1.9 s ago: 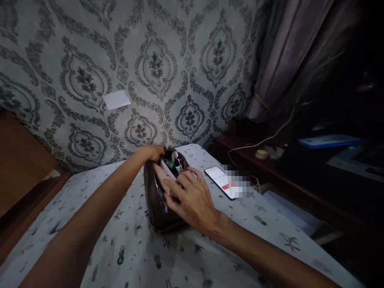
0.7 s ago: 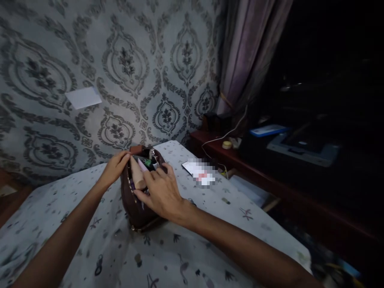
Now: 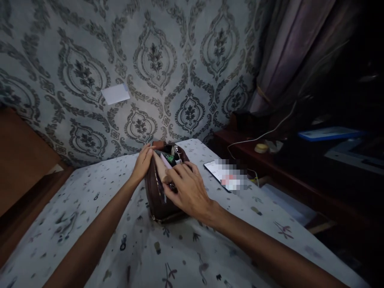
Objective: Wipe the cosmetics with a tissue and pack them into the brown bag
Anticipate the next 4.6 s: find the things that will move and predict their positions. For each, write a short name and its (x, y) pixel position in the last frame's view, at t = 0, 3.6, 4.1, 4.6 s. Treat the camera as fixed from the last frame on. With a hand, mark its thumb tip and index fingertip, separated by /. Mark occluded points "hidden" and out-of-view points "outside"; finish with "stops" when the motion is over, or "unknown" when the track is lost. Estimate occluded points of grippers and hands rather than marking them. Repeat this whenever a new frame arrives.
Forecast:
left hand: (150, 149)/(156, 148) (164, 148)/(162, 150) (161, 150)/(161, 152) (151, 150)/(149, 144)
right hand: (165, 181)/(165, 179) (163, 145)/(164, 142) (160, 142)/(165, 139) unknown

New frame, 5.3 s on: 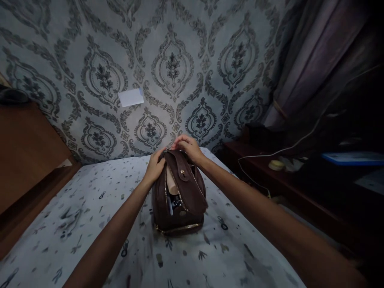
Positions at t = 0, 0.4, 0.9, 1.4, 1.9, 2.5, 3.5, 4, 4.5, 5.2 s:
left hand: (165, 157)/(167, 147) (171, 168)/(177, 155) (173, 171)/(178, 158) (171, 179)/(176, 163) (171, 189)/(175, 172) (159, 176)/(160, 161) (167, 148)/(170, 151) unknown
right hand: (176, 143)/(176, 143) (182, 150)/(177, 152) (182, 155)/(176, 151) (179, 170)/(179, 158) (174, 185)/(178, 167) (171, 192)/(174, 167) (168, 194)/(172, 169) stops

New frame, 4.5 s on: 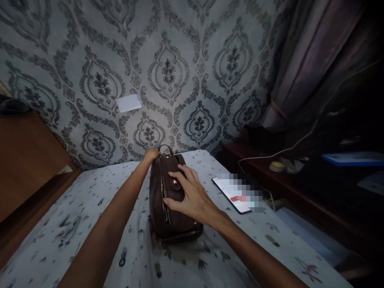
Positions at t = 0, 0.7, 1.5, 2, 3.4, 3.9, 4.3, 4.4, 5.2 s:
right hand: (165, 200)/(168, 175) (163, 200)/(168, 174) (164, 201)/(169, 174) (163, 201)/(168, 175) (155, 204)/(166, 177) (155, 204)/(166, 176) (156, 204)/(166, 174) (157, 204)/(166, 174) (161, 198)/(160, 179)

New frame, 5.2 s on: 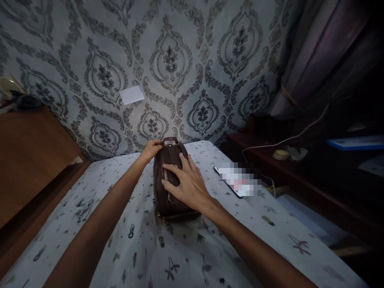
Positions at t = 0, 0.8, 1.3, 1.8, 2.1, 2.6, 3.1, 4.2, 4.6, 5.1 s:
left hand: (164, 147)/(164, 146) (162, 146)/(164, 148) (175, 148)/(176, 140) (179, 140)/(174, 143) (181, 143)/(175, 146) (186, 149)/(181, 153) (160, 152)/(163, 150) (162, 188)/(156, 180) (160, 190)/(160, 185) (169, 171)/(168, 161)
right hand: (164, 181)/(163, 166) (164, 181)/(163, 165) (165, 182)/(167, 162) (166, 184)/(173, 164) (166, 183)/(173, 163) (166, 184)/(175, 162) (171, 195)/(178, 170) (169, 197)/(177, 171) (171, 197)/(177, 172) (167, 202)/(177, 173)

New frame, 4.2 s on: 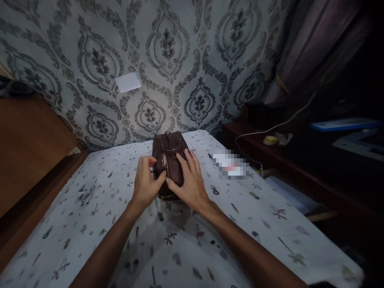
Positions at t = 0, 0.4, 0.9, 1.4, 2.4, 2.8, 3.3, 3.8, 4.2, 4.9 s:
left hand: (161, 169)/(156, 162) (160, 171)/(160, 166) (168, 153)/(167, 144) (178, 143)/(182, 138) (180, 153)/(181, 140) (180, 152)/(180, 140) (179, 152)/(180, 139) (179, 139)/(180, 137) (180, 136)/(180, 138) (182, 142)/(182, 144)
right hand: (169, 177)/(176, 154) (170, 177)/(176, 154) (166, 181)/(175, 155) (183, 183)/(181, 154) (190, 164)/(192, 147) (188, 160)/(189, 146) (188, 161)/(186, 144) (189, 174)/(183, 154) (179, 178)/(176, 161) (180, 177)/(176, 159)

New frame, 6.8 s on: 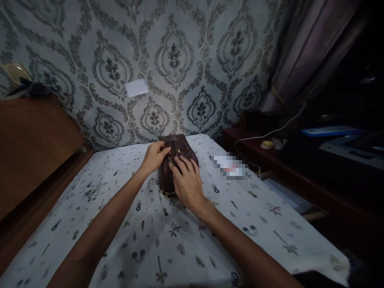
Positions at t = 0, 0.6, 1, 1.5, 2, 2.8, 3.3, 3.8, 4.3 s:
left hand: (170, 148)/(170, 151) (180, 149)/(184, 137) (188, 155)/(189, 147) (184, 157)/(187, 148) (184, 154)/(187, 149) (186, 171)/(191, 148) (187, 152)/(188, 144) (188, 144)/(187, 144) unknown
right hand: (176, 174)/(168, 164) (190, 177)/(191, 159) (186, 167)/(196, 150) (194, 164)/(194, 147) (196, 163)/(188, 148) (195, 165)/(196, 153) (191, 170)/(197, 155) (189, 176)/(188, 162) (189, 175)/(187, 162)

